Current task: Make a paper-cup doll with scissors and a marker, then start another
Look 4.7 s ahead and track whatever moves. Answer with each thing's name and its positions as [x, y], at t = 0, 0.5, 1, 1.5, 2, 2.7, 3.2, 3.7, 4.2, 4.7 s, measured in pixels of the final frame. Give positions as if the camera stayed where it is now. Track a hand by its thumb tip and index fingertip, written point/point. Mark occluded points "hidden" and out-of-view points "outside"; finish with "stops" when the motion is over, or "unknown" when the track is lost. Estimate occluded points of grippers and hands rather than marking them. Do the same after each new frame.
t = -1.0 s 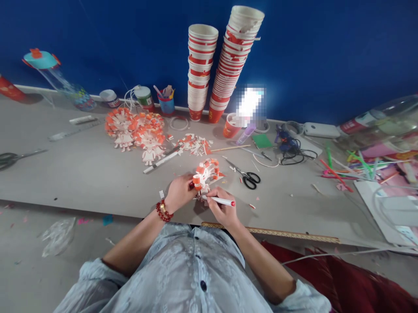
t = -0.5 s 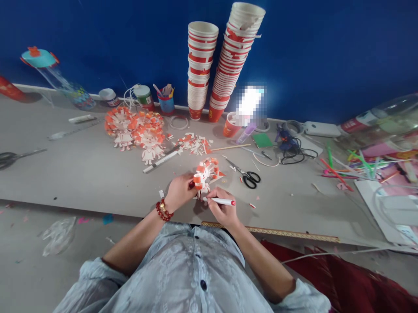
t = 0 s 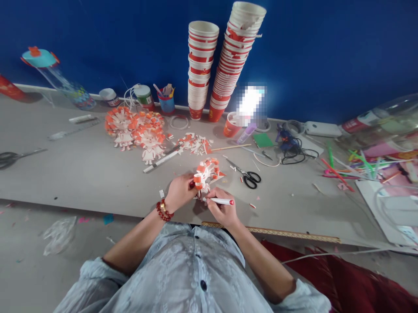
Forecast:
right hand: [209, 199]/[208, 203] [210, 199]/[209, 202] [210, 198]/[209, 203] [209, 199]/[208, 203] [210, 196]/[209, 201] [211, 196]/[209, 201] [213, 196]/[209, 190] stops

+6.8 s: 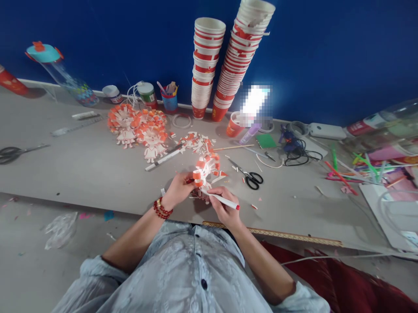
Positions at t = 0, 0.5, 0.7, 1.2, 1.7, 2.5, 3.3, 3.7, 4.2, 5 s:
white marker with red ends: [224, 201] [225, 198] [224, 198] [226, 200] [225, 199] [228, 201] [240, 197] [249, 202] [235, 198] [229, 197]
left hand: [201, 182]/[200, 186] [202, 183]/[201, 186] [201, 183]/[201, 184] [202, 183]/[201, 184] [202, 182]/[200, 185] [202, 182]/[200, 184] [202, 182]/[201, 182] [200, 180]/[199, 179] stops
right hand: [211, 197]/[208, 194] [214, 194]/[211, 191] [213, 194]/[210, 193] [214, 195]/[210, 194] [215, 194]/[211, 192] [215, 196]/[211, 197] [234, 190]/[229, 190] [246, 197]/[240, 189] [222, 196]/[224, 188] [216, 197]/[217, 189]

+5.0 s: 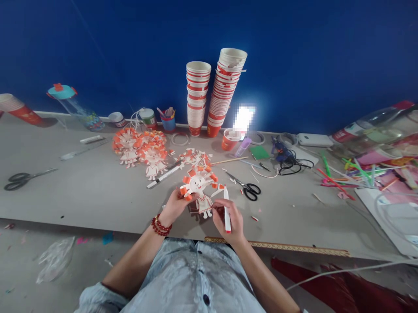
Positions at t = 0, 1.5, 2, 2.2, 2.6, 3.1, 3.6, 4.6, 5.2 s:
white marker with red ends: [227, 210] [232, 205] [235, 208] [238, 214] [239, 217] [224, 225] [230, 234] hidden [244, 211]
left hand: [199, 194]/[199, 190] [196, 193]/[195, 196] [192, 194]/[187, 197] [177, 192]/[176, 194] [183, 197]/[186, 199] [196, 202]/[199, 208] [206, 220]/[205, 229] [213, 220]/[222, 221] [186, 177]/[183, 169]
right hand: [215, 210]/[215, 202] [222, 203]/[222, 195] [225, 202]/[221, 196] [230, 205]/[222, 195] [232, 207]/[227, 208] [217, 216]/[211, 217] [222, 221]/[216, 228] unknown

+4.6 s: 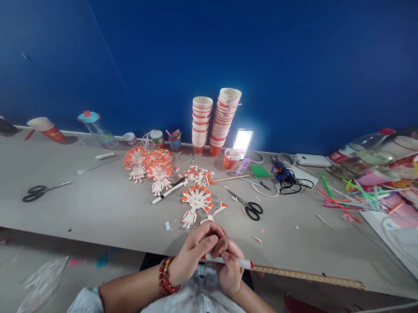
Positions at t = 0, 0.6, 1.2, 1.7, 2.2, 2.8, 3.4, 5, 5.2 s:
orange and white paper-cup doll: [196, 203] [196, 203] [198, 206] [202, 215] [204, 214] [203, 214] [203, 210] [134, 167] [134, 167]
white marker with red ends: hidden [243, 227] [230, 207] stops
left hand: [215, 236]/[223, 238] [189, 194]/[187, 186] [187, 191]/[189, 187] [197, 194]/[195, 190] [202, 213]/[198, 191] [203, 207]/[200, 195] [198, 209]/[196, 203] [130, 168]/[127, 167] [128, 169]/[125, 168]

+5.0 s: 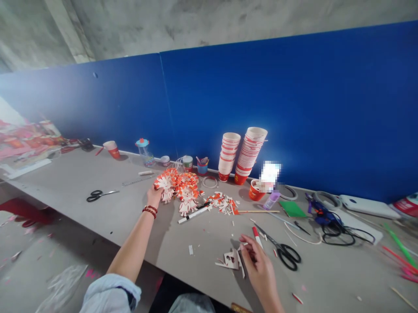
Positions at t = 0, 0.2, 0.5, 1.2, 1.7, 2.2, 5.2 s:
orange and white paper-cup doll: [166, 184] [166, 184] [166, 186] [165, 191] [164, 191] [162, 190] [163, 194]
left hand: [163, 185]/[161, 184] [162, 186]/[159, 184] [160, 187]/[157, 185] [161, 191]/[158, 187] [158, 197]/[161, 194] [161, 200]/[166, 200] [242, 249]/[248, 240]

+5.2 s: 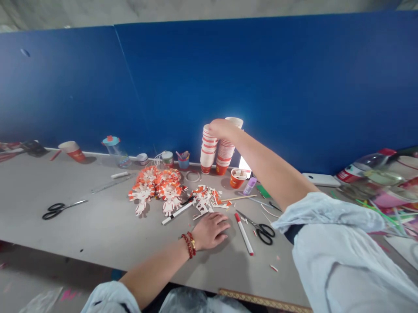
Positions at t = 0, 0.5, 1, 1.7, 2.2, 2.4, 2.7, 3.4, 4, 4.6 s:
red and white paper cup: hidden [212, 132] [212, 131] [211, 125] [211, 118] [215, 113] [217, 215] [220, 228] stops
left hand: [227, 238]/[232, 229] [227, 238]/[232, 229] [225, 238]/[231, 229] [225, 238]/[231, 230] [225, 238]/[231, 230] [226, 231]/[230, 228] [204, 207]/[225, 209] [222, 244]/[216, 218] [212, 244]/[208, 222] [215, 246]/[212, 221]

